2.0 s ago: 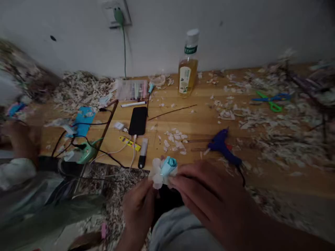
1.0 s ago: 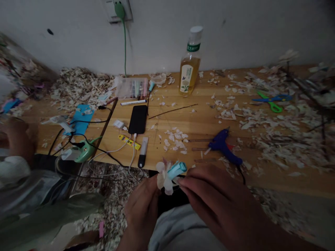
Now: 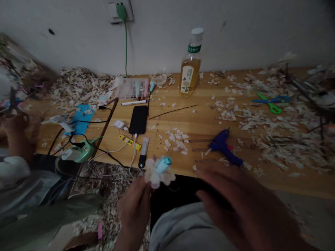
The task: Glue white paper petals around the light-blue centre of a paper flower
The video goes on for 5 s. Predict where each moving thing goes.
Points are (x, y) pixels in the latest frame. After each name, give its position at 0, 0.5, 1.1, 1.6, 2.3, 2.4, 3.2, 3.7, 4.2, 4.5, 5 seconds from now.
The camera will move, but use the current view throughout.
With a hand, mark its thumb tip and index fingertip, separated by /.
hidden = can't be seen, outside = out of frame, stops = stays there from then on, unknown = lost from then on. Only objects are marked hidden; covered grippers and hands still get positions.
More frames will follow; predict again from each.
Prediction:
paper flower with light-blue centre: (160, 170) (152, 163) (152, 164) (152, 163) (151, 164) (151, 164) (152, 164) (151, 165) (154, 171) (156, 172) (159, 174)
left hand: (145, 184)/(151, 178) (140, 175)/(145, 170) (143, 174)/(148, 168) (144, 172)/(149, 168) (143, 174)/(148, 169) (142, 174)/(148, 169) (143, 174)/(148, 169) (142, 175)/(148, 171) (143, 180)/(150, 173) (143, 182)/(152, 176) (145, 182)/(153, 176)
right hand: (205, 193)/(198, 175) (221, 151)/(227, 144) (181, 137)/(179, 138) (182, 139)/(180, 139) (185, 139)/(184, 140) (185, 138)/(184, 139) (181, 145)/(177, 143) (183, 140)/(180, 141) (175, 192)/(168, 184) stops

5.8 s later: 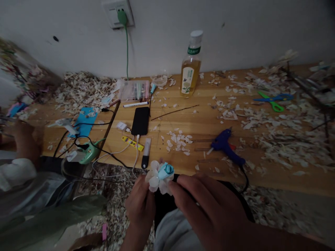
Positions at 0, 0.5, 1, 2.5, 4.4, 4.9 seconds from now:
paper flower with light-blue centre: (161, 175) (159, 162) (166, 173) stops
blue hot glue gun: (224, 144) (224, 144) (224, 144) (224, 144) (214, 211) (221, 187)
left hand: (147, 185)/(156, 178) (148, 175)/(152, 168) (155, 182)/(161, 177) (157, 182)/(164, 177) (153, 178)/(156, 174) (154, 179)/(157, 174)
right hand: (179, 199)/(167, 186) (223, 164)/(219, 156) (181, 198)/(174, 186) (182, 189)/(175, 183) (206, 215)/(203, 212) unknown

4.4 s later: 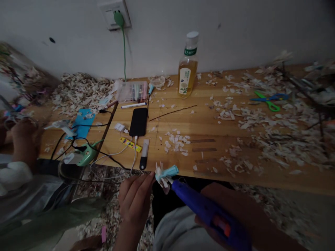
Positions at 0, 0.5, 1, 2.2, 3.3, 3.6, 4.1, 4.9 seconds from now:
paper flower with light-blue centre: (165, 175) (166, 176) (161, 171) (152, 169) (165, 174) stops
blue hot glue gun: (210, 213) (217, 188) (223, 170) (217, 146) stops
white paper petal: hidden hidden hidden (191, 141) (173, 183) (168, 187) hidden hidden
left hand: (151, 180)/(153, 175) (152, 181)/(154, 176) (149, 176)/(151, 173) (142, 174)/(144, 172) (152, 179)/(157, 176) (152, 181)/(157, 180) (151, 180)/(155, 178) (153, 181)/(156, 177)

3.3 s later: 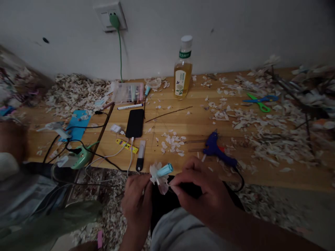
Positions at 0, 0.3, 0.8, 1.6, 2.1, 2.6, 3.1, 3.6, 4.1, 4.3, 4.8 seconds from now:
right hand: (176, 188)/(172, 188) (172, 192)/(165, 191) (174, 184)/(171, 184) (173, 194)/(167, 189) (174, 191)/(168, 189) (175, 188)/(167, 191) (177, 184)/(171, 184) (176, 191)/(168, 183) (177, 188)/(173, 187) (178, 189)/(173, 189) (177, 189)/(170, 186)

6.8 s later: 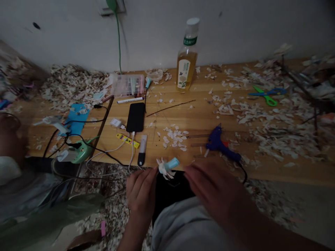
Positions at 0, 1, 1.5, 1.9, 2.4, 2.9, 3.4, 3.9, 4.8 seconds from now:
paper flower with light-blue centre: (167, 167) (161, 162) (167, 163) (167, 164) (167, 164) (151, 158) (148, 162) (144, 166) (138, 180)
blue hot glue gun: (216, 142) (217, 174) (217, 197) (208, 191) (208, 193) (219, 155) (225, 134) stops
left hand: (153, 174)/(157, 169) (148, 168)/(152, 163) (153, 170)/(158, 166) (153, 171)/(158, 168) (155, 172)/(159, 167) (142, 166)/(144, 162) (138, 169)/(140, 166) (134, 173)/(135, 171) (126, 189)/(129, 186)

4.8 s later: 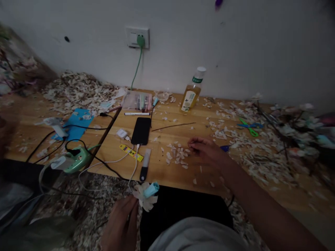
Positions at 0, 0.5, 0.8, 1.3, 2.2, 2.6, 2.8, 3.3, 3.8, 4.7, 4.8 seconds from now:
paper flower with light-blue centre: (147, 195) (166, 196) (170, 198) (174, 196) (175, 182) (178, 182) (181, 185) (176, 183) (183, 183) (171, 172) (162, 169)
white paper petal: hidden (203, 155) (206, 160) (208, 168) (212, 178) (208, 193) (204, 202) (212, 220) (203, 192) hidden hidden
left hand: (133, 204)/(138, 200) (154, 208)/(158, 203) (160, 210)/(163, 205) (162, 207)/(167, 203) (170, 189)/(171, 188) (174, 190)/(174, 189) (176, 192)/(176, 190) (170, 192)/(171, 188) (177, 191)/(178, 188) (170, 182)/(167, 178) (163, 180)/(158, 176)
right hand: (190, 145)/(190, 144) (203, 161)/(198, 153) (207, 163)/(203, 161) (207, 170)/(210, 167) (219, 180)/(220, 183) (214, 194)/(213, 195) (208, 194)/(208, 200) (210, 217)/(215, 220) (205, 189)/(205, 191) (207, 172)/(212, 175) (211, 175)/(212, 178)

